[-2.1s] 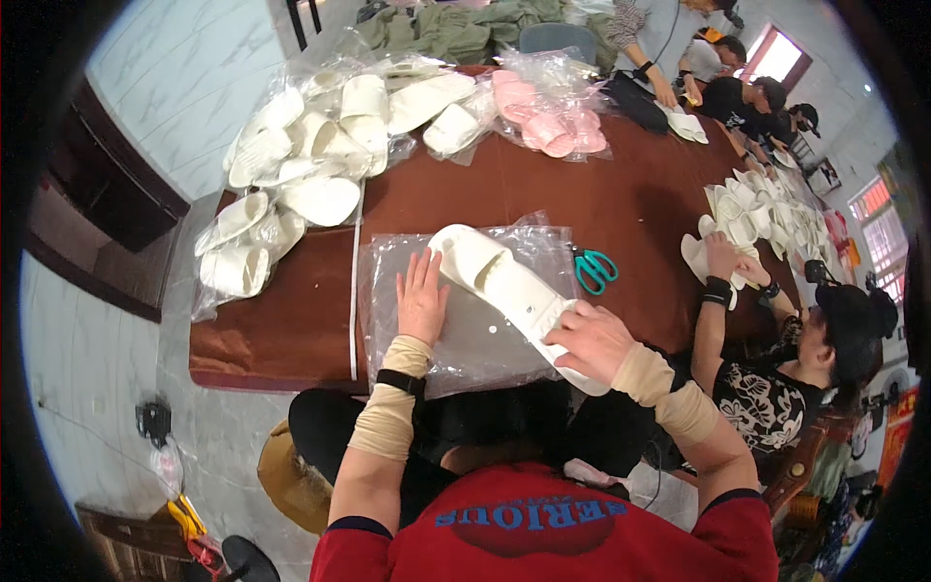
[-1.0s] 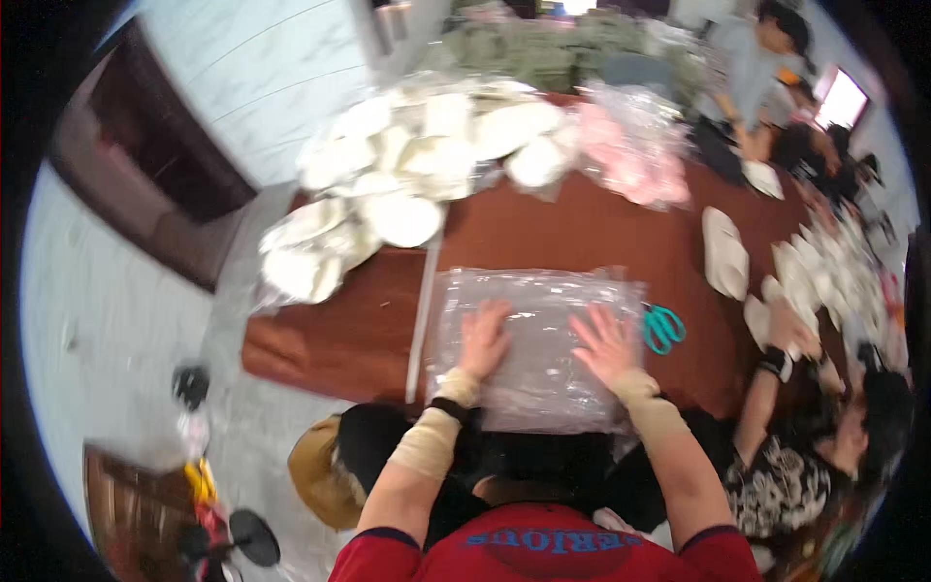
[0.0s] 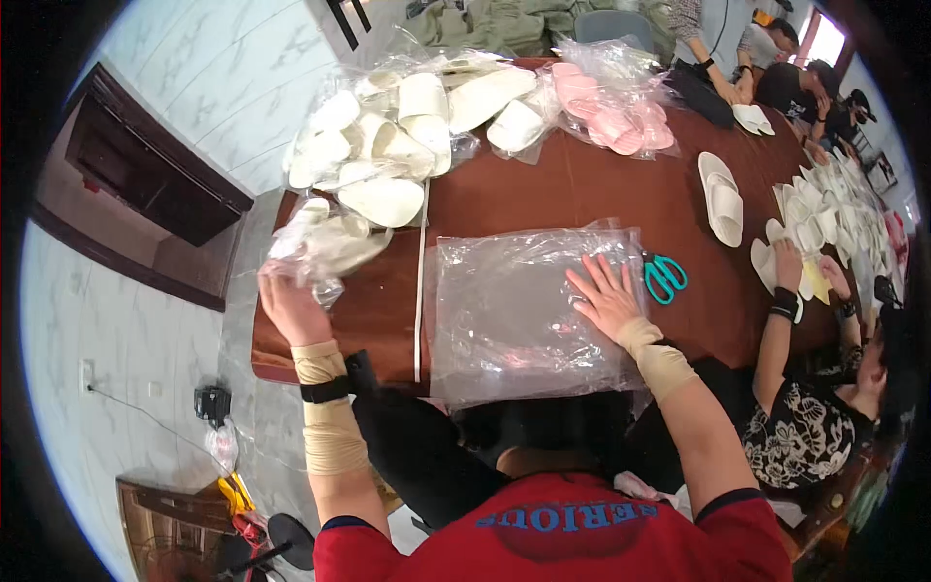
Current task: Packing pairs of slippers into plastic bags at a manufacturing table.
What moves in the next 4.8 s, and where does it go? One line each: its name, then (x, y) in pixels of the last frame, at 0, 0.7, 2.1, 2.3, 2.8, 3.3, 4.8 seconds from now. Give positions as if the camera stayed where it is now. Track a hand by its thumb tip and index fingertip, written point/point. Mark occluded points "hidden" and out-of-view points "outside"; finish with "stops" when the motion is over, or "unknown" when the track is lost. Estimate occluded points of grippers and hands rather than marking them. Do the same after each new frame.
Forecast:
pair of white slippers: (323, 244) (710, 187) stops
clear plastic bag: (313, 252) (526, 162) (594, 297) (569, 300) (574, 303) (543, 319) (543, 319)
left hand: (271, 272)/(275, 264) (405, 200)/(425, 173) (454, 353)/(464, 335) (458, 375)/(468, 356) (505, 349)/(499, 314) stops
right hand: (579, 308)/(573, 274) (577, 309)/(573, 276) (614, 353)/(598, 358) (588, 362)/(575, 368) (563, 413)/(542, 413) (583, 212)/(579, 207) (629, 216)/(633, 209)

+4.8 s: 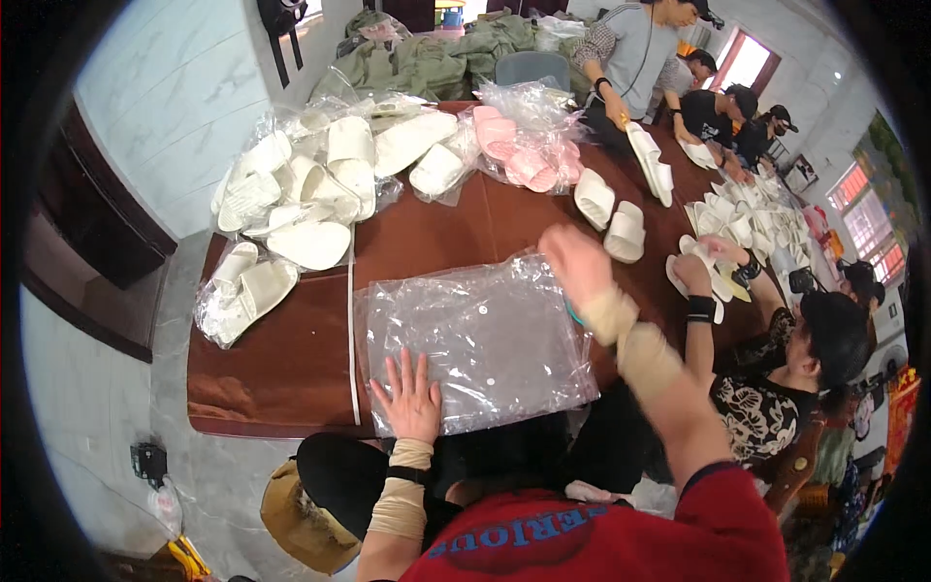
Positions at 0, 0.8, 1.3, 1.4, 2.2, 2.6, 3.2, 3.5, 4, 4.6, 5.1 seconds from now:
clear plastic bag: (514, 151) (514, 151) (518, 150) (515, 147) (503, 285) (506, 271) (462, 345) stops
pink slipper: (529, 169) (529, 169) (525, 164) (522, 163) (522, 204) (521, 238) (519, 235) stops
pink slipper: (493, 132) (493, 132) (501, 128) (500, 129) (518, 168) (527, 190) stops
left hand: (435, 384)/(423, 356) (413, 344)/(402, 311) (412, 351)/(394, 317) (414, 352)/(396, 318) (411, 341)/(394, 311) (406, 339)/(401, 317) (385, 374)/(392, 352) (354, 358)/(340, 343) (378, 348)/(354, 311) (421, 367)/(405, 334) (420, 371)/(403, 339)
right hand: (547, 248)/(550, 240) (488, 352)/(483, 316) (534, 173)/(533, 150) (529, 170)/(532, 140) (468, 229)/(472, 208) (493, 296)/(487, 268) (542, 295)/(540, 287) (534, 337)/(540, 330) (536, 363)/(542, 338) (491, 350)/(477, 320) (557, 236)/(559, 213)

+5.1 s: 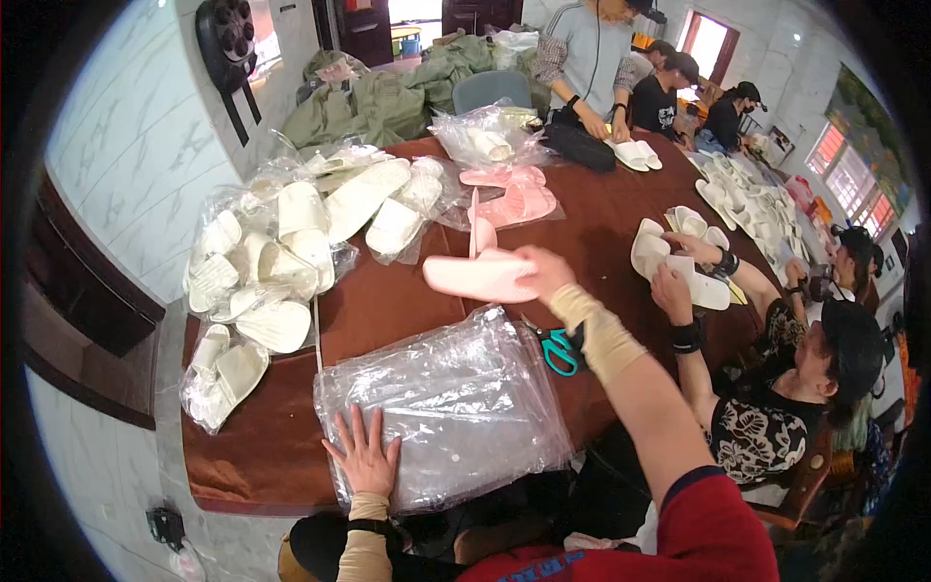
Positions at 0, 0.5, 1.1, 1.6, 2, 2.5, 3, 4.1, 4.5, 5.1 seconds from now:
pink slipper: (480, 278) (617, 198) stops
pair of pink slippers: (514, 195) (514, 195) (524, 205) (490, 387) (405, 422) (405, 426) (402, 430) (421, 430) (431, 421) (429, 414)
clear plastic bag: (514, 196) (514, 196) (517, 206) (514, 306) (438, 407) (438, 412) (436, 419) (436, 419) (435, 415) (446, 405)
left hand: (398, 441)/(376, 412) (395, 445)/(372, 415) (395, 444)/(373, 414) (398, 430)/(376, 401) (392, 447)/(370, 424) (395, 436)/(373, 413) (391, 444)/(365, 428) (394, 437)/(374, 408) (346, 438)/(342, 422) (357, 418)/(349, 398)
right hand: (521, 280)/(520, 255) (525, 221)/(524, 215) (544, 204)/(556, 195) (505, 125)/(470, 108) (560, 346)/(547, 328) (509, 387)/(517, 367) (533, 411)/(515, 406) (445, 434)/(430, 428) (452, 424)/(443, 421) (442, 423)/(436, 421)

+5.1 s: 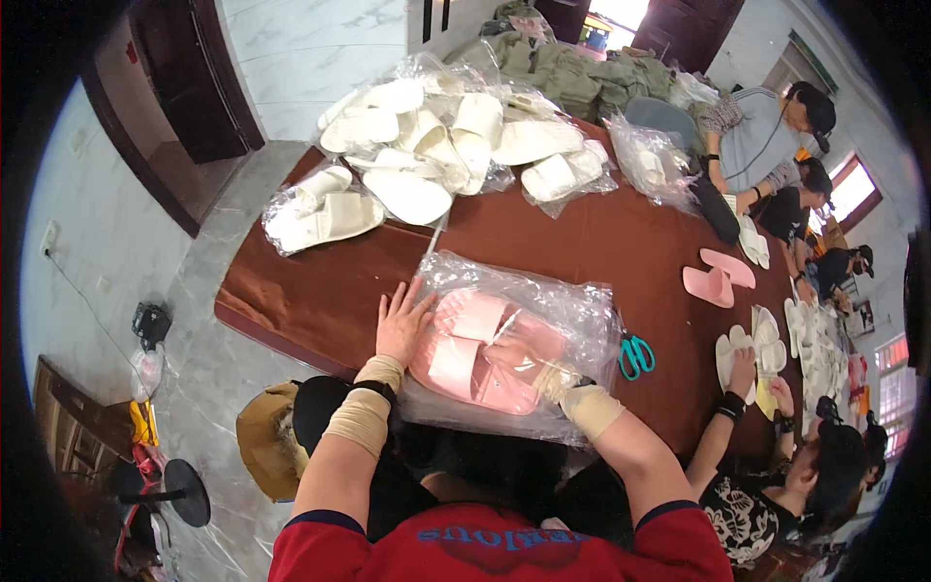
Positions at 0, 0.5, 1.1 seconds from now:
pair of pink slippers: (487, 349) (493, 364) (662, 368)
right hand: (493, 364)/(487, 360) (523, 378)/(505, 364) (662, 374)/(660, 359)

